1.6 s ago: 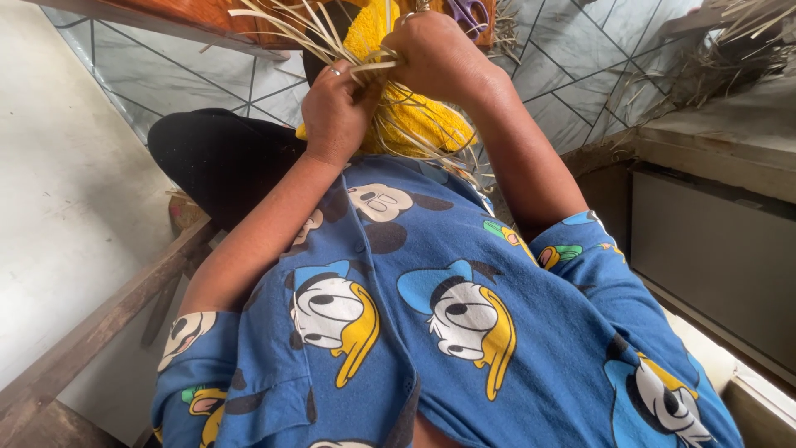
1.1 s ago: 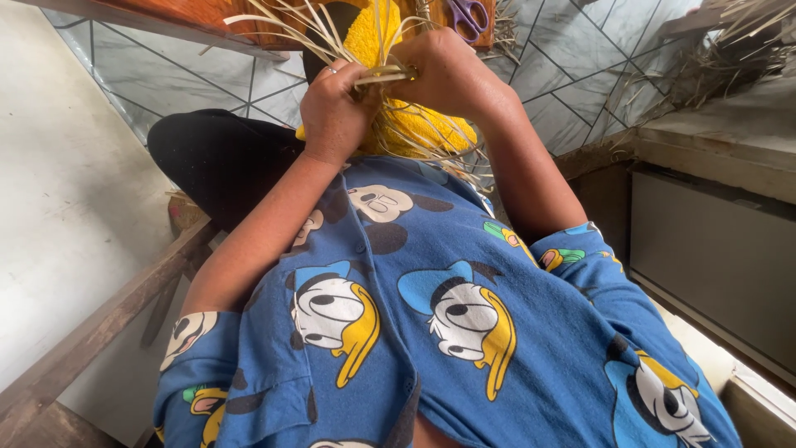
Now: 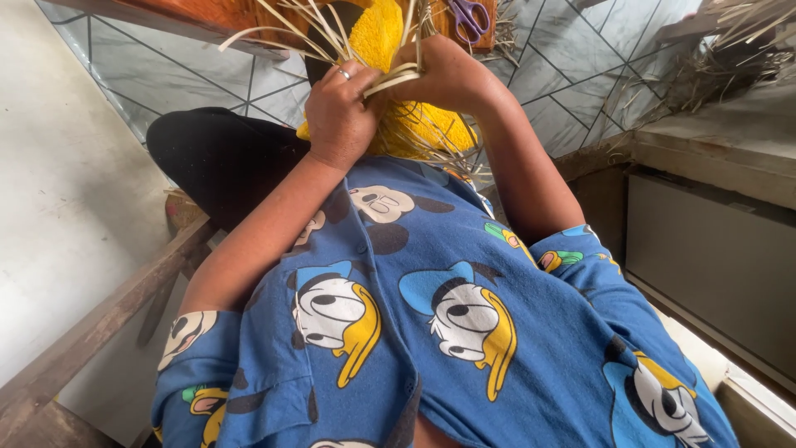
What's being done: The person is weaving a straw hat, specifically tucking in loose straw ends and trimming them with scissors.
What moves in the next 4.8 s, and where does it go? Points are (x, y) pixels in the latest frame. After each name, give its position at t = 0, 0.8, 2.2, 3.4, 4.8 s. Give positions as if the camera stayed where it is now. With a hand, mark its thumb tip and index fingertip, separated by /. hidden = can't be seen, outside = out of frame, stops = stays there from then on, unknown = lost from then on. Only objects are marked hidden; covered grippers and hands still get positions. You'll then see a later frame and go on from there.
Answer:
partly woven straw piece: (377, 85) (379, 88) (373, 84) (406, 88) (393, 80)
left hand: (397, 82)/(381, 80) (373, 81)/(376, 79) (338, 51)/(316, 103) (311, 14)/outside (421, 89)/(410, 27)
right hand: (393, 93)/(399, 89) (400, 77)/(401, 87) (367, 99)/(395, 103) (406, 111)/(418, 120) outside

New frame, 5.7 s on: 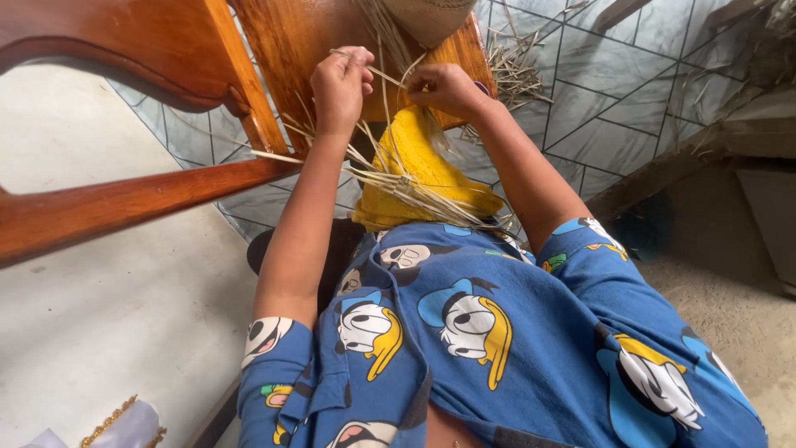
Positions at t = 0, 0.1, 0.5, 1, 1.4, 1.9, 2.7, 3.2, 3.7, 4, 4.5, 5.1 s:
purple-handled scissors: (480, 88) (480, 88) (480, 88) (453, 90) (463, 85) (433, 177) (480, 125) (481, 164) (577, 82) (483, 139) (502, 133) (423, 205)
single straw strip: (386, 77) (385, 72) (326, 29) (416, 164) (435, 176) (412, 171) (375, 98) (414, 144) (441, 128) (402, 98) (416, 144) (388, 212)
left hand: (360, 52)/(370, 55) (352, 44)/(365, 51) (290, 64)/(299, 57) (393, 194)/(409, 177) (393, 203)/(408, 190) (405, 174)/(406, 181) (328, 188)/(345, 189) (372, 201)/(375, 213) (312, 223)/(316, 230) (334, 197)/(343, 192) (357, 215)/(361, 223) (381, 218)/(380, 211)
right hand: (411, 100)/(409, 94) (416, 105)/(413, 98) (444, 101)/(434, 89) (469, 79)/(468, 88) (467, 95)/(473, 89) (425, 174)/(417, 170) (469, 113)/(464, 121) (430, 128)/(448, 150) (588, 3)/(601, 30) (467, 122)/(466, 132) (465, 68)/(470, 96) (410, 212)/(419, 196)

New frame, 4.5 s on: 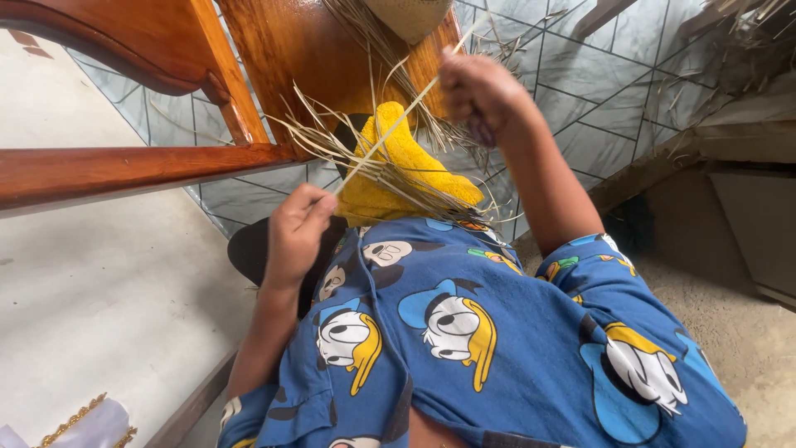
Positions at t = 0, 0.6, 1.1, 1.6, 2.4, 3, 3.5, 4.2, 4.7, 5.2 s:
purple-handled scissors: (476, 119) (396, 185) (482, 113) (455, 145) (427, 168) (494, 123) (433, 171) (480, 126) (482, 98) (487, 108)
single straw strip: (392, 128) (362, 192) (398, 117) (385, 146) (386, 152) (416, 134) (403, 121) (404, 132) (364, 128) (376, 132)
left hand: (332, 198)/(337, 206) (353, 196)/(352, 188) (351, 166)/(366, 157) (351, 179)/(352, 193) (386, 171)/(378, 175) (379, 186)/(365, 190) (357, 148)/(364, 162) (349, 188)/(352, 200) (312, 193)/(318, 199) (331, 197)/(337, 207)
right hand: (440, 55)/(446, 83) (384, 193)/(393, 178) (431, 72)/(430, 83) (414, 100)/(436, 125) (396, 142)/(416, 173) (463, 66)/(472, 94) (391, 141)/(401, 160) (446, 68)/(465, 92) (481, 73)/(477, 71) (476, 66)/(477, 65)

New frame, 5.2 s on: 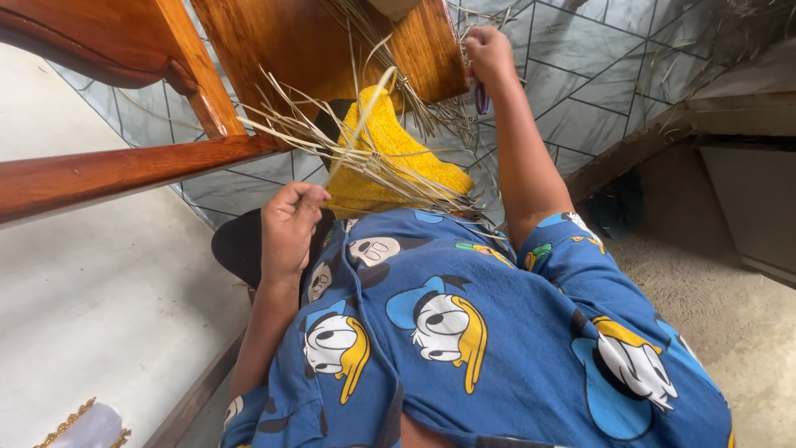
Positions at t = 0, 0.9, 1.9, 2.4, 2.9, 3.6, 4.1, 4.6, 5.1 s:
partly woven straw piece: (376, 164) (360, 157) (348, 154) (360, 155) (361, 160) (371, 161) stops
purple-handled scissors: (479, 87) (415, 81) stops
single straw strip: (363, 118) (376, 71) (287, 183) hidden hidden hidden hidden hidden hidden
left hand: (319, 189)/(326, 200) (364, 203)/(358, 177) (251, 132)/(271, 135) (272, 202)/(270, 190) (351, 168)/(351, 171) (371, 171)/(365, 175) (351, 159)/(361, 168) (370, 168)/(362, 172) (371, 167)/(370, 174)
right hand: (467, 42)/(468, 40) (371, 160)/(364, 157) (385, 217)/(363, 216) (379, 139)/(377, 149) (355, 156)/(363, 160) (377, 151)/(373, 148) (383, 156)/(378, 155) (382, 155)/(381, 154) (375, 157)/(382, 155)

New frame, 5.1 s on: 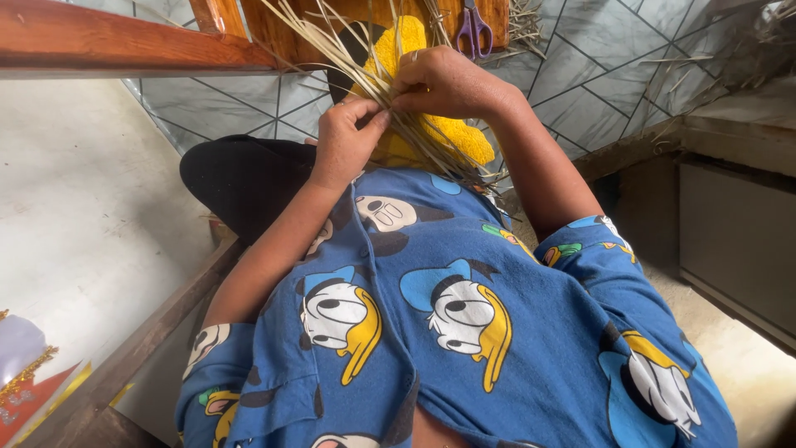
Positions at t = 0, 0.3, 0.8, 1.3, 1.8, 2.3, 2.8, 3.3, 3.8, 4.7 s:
left hand: (389, 114)/(386, 122) (392, 112)/(388, 123) (395, 114)/(388, 123) (393, 109)/(384, 125) (395, 113)/(385, 124) (396, 111)/(385, 126) (397, 107)/(389, 122) (395, 103)/(395, 100) (395, 103)/(393, 106) (403, 100)/(398, 91)
right hand: (396, 104)/(405, 104) (407, 78)/(413, 70) (403, 103)/(405, 101) (403, 100)/(396, 98) (397, 101)/(395, 99) (401, 104)/(407, 103) (402, 126)/(403, 125) (420, 112)/(416, 107) (405, 113)/(407, 116) (409, 90)/(410, 89)

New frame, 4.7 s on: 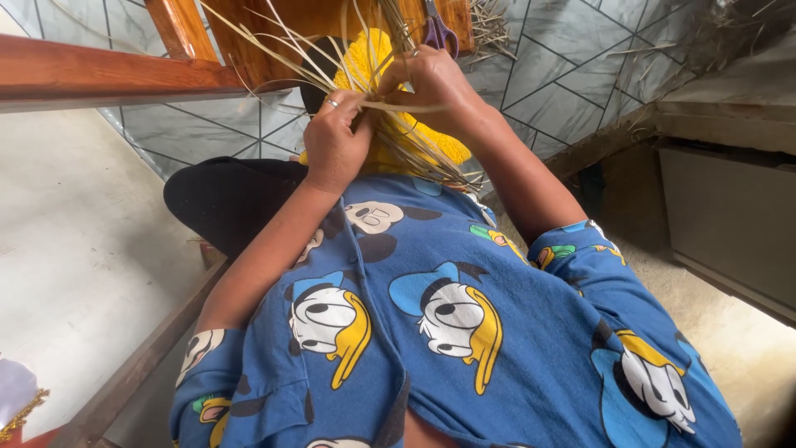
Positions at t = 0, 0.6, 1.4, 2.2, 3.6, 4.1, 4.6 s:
right hand: (381, 98)/(381, 96) (370, 112)/(387, 114) (388, 117)/(394, 128) (383, 95)/(385, 92) (365, 88)/(370, 86) (385, 99)/(392, 96) (380, 106)/(386, 108)

